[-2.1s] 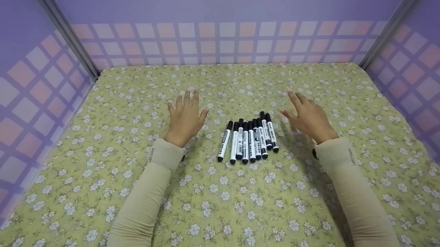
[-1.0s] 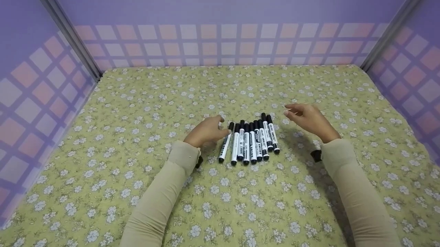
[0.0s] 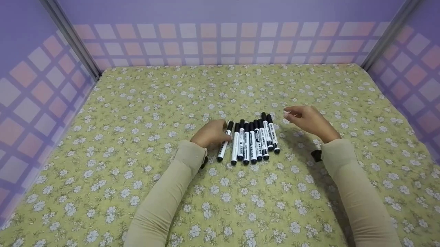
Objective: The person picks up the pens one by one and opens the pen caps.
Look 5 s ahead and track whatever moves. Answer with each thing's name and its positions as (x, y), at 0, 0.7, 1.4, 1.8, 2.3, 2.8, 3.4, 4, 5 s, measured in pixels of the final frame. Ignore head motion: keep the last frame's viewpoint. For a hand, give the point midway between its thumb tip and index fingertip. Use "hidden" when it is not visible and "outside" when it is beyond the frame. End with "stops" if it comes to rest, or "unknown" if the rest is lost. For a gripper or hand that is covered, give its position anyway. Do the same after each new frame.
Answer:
white marker pen: (225, 143) (222, 141) (220, 140) (219, 134) (225, 124) (228, 120) (236, 120) (240, 122) (242, 124)
black pen cap: (230, 126) (229, 125) (229, 124) (230, 119) (236, 117) (241, 117) (251, 118) (250, 122) (249, 124)
left hand: (228, 131) (221, 133) (219, 132) (219, 126) (225, 120) (229, 118) (237, 118) (241, 120) (241, 122)
right hand: (281, 110) (280, 111) (280, 111) (277, 109) (272, 108) (259, 108) (247, 115) (243, 122) (244, 123)

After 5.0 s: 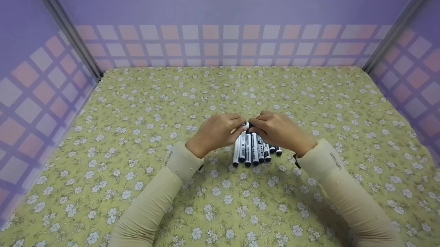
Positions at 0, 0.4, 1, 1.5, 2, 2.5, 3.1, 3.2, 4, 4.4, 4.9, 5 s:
white marker pen: (244, 126) (244, 126) (242, 127) (242, 128) (243, 128) (244, 130) (245, 131) (245, 131) (243, 130) (241, 129) (227, 123) (223, 122)
left hand: (243, 123) (244, 124) (244, 125) (245, 126) (245, 127) (246, 130) (245, 134) (246, 134) (237, 134) (234, 133) (229, 123) (225, 123)

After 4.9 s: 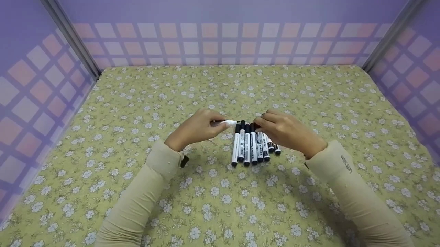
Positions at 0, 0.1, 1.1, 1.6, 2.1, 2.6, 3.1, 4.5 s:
white marker pen: (225, 123) (221, 121) (171, 107) (149, 105) (131, 110) (121, 122) (117, 134) hidden
black pen cap: (256, 126) (257, 125) (259, 123) (259, 123) (259, 124) (259, 124) (260, 125) (265, 123)
left hand: (228, 123) (224, 122) (172, 104) (150, 103) (131, 108) (124, 117) (120, 123) (125, 119)

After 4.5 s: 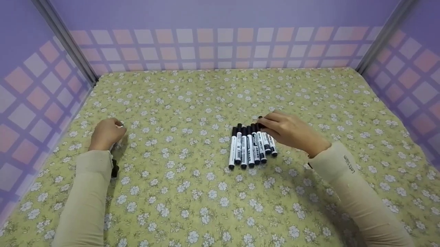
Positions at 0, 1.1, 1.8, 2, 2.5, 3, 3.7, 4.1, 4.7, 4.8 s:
black pen cap: (261, 126) (296, 114) (315, 112) (320, 113) (330, 116) (337, 120) (335, 123) (335, 123) stops
left hand: (122, 124) (188, 125) (217, 130) (222, 130) (231, 132) (232, 137) (231, 142) stops
right hand: (257, 124) (289, 115) (309, 115) (314, 116) (323, 119) (331, 125) (330, 126) (330, 126) (331, 117) (331, 116)

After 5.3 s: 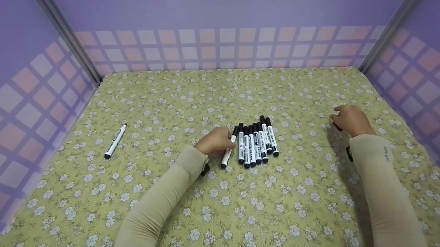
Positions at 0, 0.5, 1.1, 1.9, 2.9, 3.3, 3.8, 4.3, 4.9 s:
white marker pen: (230, 148) (224, 139) (226, 124) (232, 125) (239, 129) (240, 130) (240, 131) (238, 129) (226, 124)
black pen cap: (236, 130) (236, 123) (239, 119) (246, 124) (247, 129) (247, 129) (248, 130) (250, 129) (252, 127)
left hand: (225, 140) (228, 130) (227, 121) (234, 123) (241, 126) (241, 127) (241, 128) (238, 127) (226, 123)
right hand: (328, 111) (315, 106) (289, 104) (251, 118) (242, 129) (243, 129) (244, 129) (246, 128) (248, 126)

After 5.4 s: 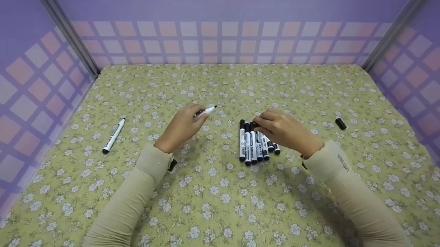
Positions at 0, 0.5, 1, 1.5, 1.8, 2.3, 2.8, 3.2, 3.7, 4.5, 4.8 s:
white marker pen: (203, 113) (173, 109) (141, 121) (128, 129) (127, 132) (126, 138) (124, 139) stops
black pen cap: (255, 124) (256, 125) (257, 125) (257, 126) (257, 126) (258, 127) (258, 127) (261, 126) (279, 115) (314, 105) (325, 106)
left hand: (207, 112) (178, 107) (149, 107) (133, 116) (127, 124) (126, 127) (126, 128) (125, 124) (151, 116) (203, 128) (217, 129)
right hand: (252, 124) (252, 124) (252, 125) (253, 127) (253, 127) (254, 128) (254, 128) (257, 126) (273, 115) (307, 104) (318, 104)

